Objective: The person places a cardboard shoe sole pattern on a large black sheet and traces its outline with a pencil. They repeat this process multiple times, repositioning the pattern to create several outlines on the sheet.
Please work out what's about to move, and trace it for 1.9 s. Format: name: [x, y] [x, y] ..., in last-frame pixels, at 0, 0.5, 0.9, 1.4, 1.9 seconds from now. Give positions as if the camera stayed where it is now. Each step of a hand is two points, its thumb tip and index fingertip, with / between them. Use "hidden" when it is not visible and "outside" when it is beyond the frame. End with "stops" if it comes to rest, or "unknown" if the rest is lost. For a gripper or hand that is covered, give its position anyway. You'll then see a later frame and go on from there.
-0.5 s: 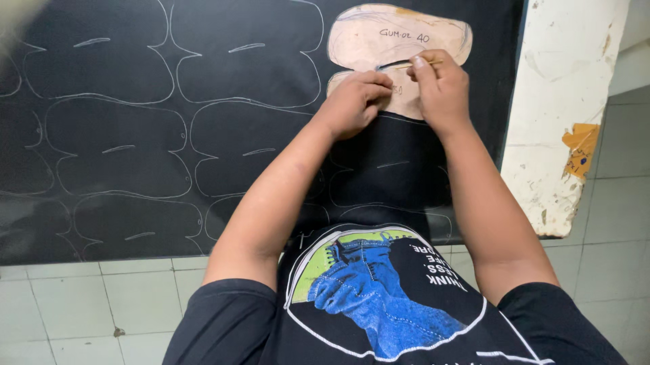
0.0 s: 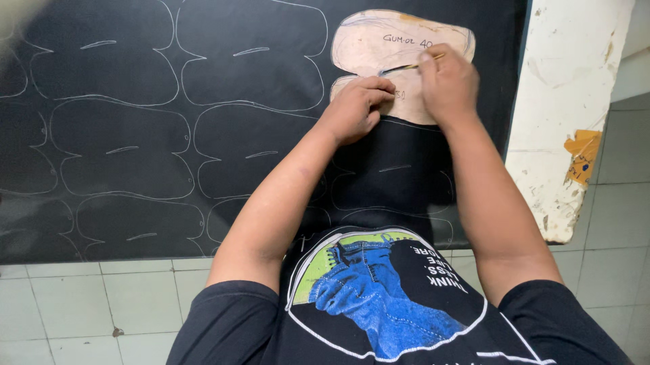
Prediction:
cardboard shoe sole pattern: [402, 67] [402, 67] [389, 74] [285, 133] [283, 131]
thin yellow pencil: [417, 63] [447, 62] [471, 93] [486, 90] [479, 92]
left hand: [376, 111]/[392, 100] [373, 114]/[384, 99] [341, 94]/[326, 75] [263, 188]/[259, 184] [247, 185]/[252, 184]
right hand: [427, 55]/[425, 58] [446, 59]/[437, 70] [467, 87]/[454, 92] [486, 83]/[468, 89] [470, 87]/[461, 88]

